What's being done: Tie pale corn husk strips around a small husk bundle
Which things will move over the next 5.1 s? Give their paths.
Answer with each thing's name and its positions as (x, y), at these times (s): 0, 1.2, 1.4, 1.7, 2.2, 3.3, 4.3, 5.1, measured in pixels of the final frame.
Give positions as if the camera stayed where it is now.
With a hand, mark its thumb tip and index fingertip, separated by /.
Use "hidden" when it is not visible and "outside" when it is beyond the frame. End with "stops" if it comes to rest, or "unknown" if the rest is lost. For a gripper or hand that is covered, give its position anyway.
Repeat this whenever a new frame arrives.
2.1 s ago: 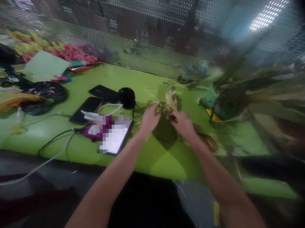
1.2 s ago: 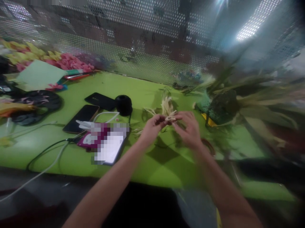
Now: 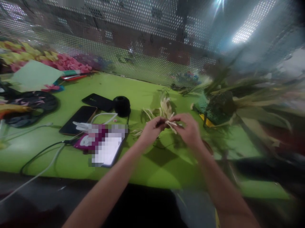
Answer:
right hand: (171, 123)/(170, 121) (174, 122)/(175, 122) (174, 123)/(173, 121) (175, 123)/(174, 123) (176, 122)/(174, 122) (172, 122)/(172, 123) (169, 128)/(164, 127) (174, 121)/(175, 122)

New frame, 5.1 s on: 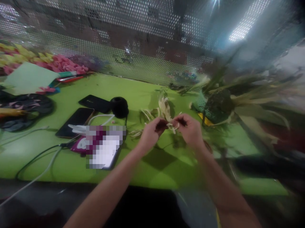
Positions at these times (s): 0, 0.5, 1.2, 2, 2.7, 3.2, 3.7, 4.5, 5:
left hand: (168, 128)/(168, 125) (166, 125)/(163, 123) (167, 128)/(167, 126) (167, 125)/(169, 123) (168, 130)/(168, 127) (167, 126)/(166, 125) (167, 127)/(166, 127) (165, 125)/(165, 124) (164, 123)/(163, 121)
right hand: (172, 121)/(173, 122) (171, 120)/(176, 119) (172, 127)/(170, 127) (172, 125)/(172, 124) (171, 126)/(171, 126) (172, 125)/(168, 124) (171, 123)/(173, 123) (168, 125)/(170, 122) (168, 127)/(166, 127)

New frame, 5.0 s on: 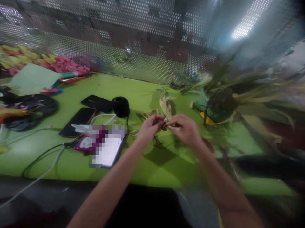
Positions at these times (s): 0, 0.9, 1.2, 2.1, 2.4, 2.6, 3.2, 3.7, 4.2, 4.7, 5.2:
knotted pale corn husk strips: (166, 122) (170, 127) (170, 127) (169, 124) (169, 124) (170, 124) (169, 123) (170, 124) (170, 124) (169, 124) (171, 127)
left hand: (166, 122)/(164, 120) (166, 125)/(167, 124) (166, 125)/(167, 125) (167, 125)/(165, 121) (167, 126)/(167, 122) (168, 126)/(167, 122) (168, 123)/(164, 121) (167, 123)/(165, 122) (167, 123)/(164, 121) (167, 123)/(164, 121) (170, 127)/(168, 125)
right hand: (169, 126)/(168, 126) (172, 123)/(169, 121) (170, 124)/(171, 123) (170, 123)/(170, 123) (172, 123)/(171, 123) (172, 122)/(171, 123) (170, 122)/(170, 120) (171, 122)/(172, 121) (175, 119)/(174, 120) (174, 118)/(174, 119) (176, 125)/(180, 130)

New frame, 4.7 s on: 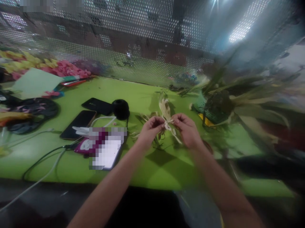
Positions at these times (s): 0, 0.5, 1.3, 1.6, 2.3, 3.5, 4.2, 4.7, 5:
left hand: (166, 125)/(163, 123) (169, 128)/(167, 126) (167, 128)/(166, 127) (168, 129)/(167, 126) (168, 128)/(166, 126) (167, 128)/(167, 125) (169, 129)/(168, 128) (165, 124)/(168, 126) (167, 125)/(167, 130)
right hand: (173, 120)/(173, 121) (175, 127)/(179, 132) (170, 127)/(170, 126) (171, 127)/(172, 127) (171, 126)/(172, 125) (174, 121)/(174, 118) (177, 122)/(179, 118) (179, 118)/(181, 116) (179, 116)/(180, 116)

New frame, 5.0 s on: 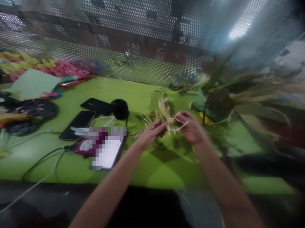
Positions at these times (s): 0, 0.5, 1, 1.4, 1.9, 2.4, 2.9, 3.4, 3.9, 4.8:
knotted pale corn husk strips: (171, 122) (166, 122) (164, 121) (165, 121) (165, 122) (163, 120) (168, 122) (167, 124) stops
left hand: (167, 125)/(166, 129) (162, 120)/(162, 125) (161, 119)/(161, 124) (162, 120)/(162, 125) (161, 119)/(162, 123) (163, 119)/(160, 123) (167, 124)/(166, 125) stops
right hand: (178, 115)/(179, 115) (169, 126)/(164, 119) (168, 124)/(165, 121) (167, 124)/(166, 120) (166, 125)/(165, 122) (166, 128)/(163, 126) (170, 123)/(171, 123) (168, 122)/(170, 119) (171, 121)/(178, 105) (169, 122)/(166, 120)

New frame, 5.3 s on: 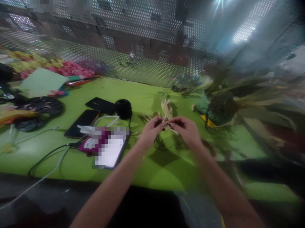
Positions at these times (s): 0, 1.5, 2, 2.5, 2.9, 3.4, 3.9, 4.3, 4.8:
knotted pale corn husk strips: (168, 124) (170, 124) (165, 120) (149, 110) stops
small loose corn husk bundle: (149, 118) (149, 118) (149, 118) (156, 122) (163, 121) (164, 117) (170, 119) (172, 120) (161, 128)
left hand: (167, 123)/(166, 122) (166, 123)/(167, 123) (159, 118)/(160, 117) (148, 115)/(148, 108) (158, 115)/(156, 121) (166, 123)/(167, 124) (167, 126)/(168, 128) (168, 127)/(167, 131) (161, 119)/(162, 122)
right hand: (170, 124)/(170, 122) (168, 126)/(167, 118) (176, 119)/(175, 112) (166, 131)/(161, 130) (172, 123)/(169, 125) (170, 126)/(169, 125) (176, 118)/(177, 116) (172, 121)/(174, 121) (163, 132)/(159, 131)

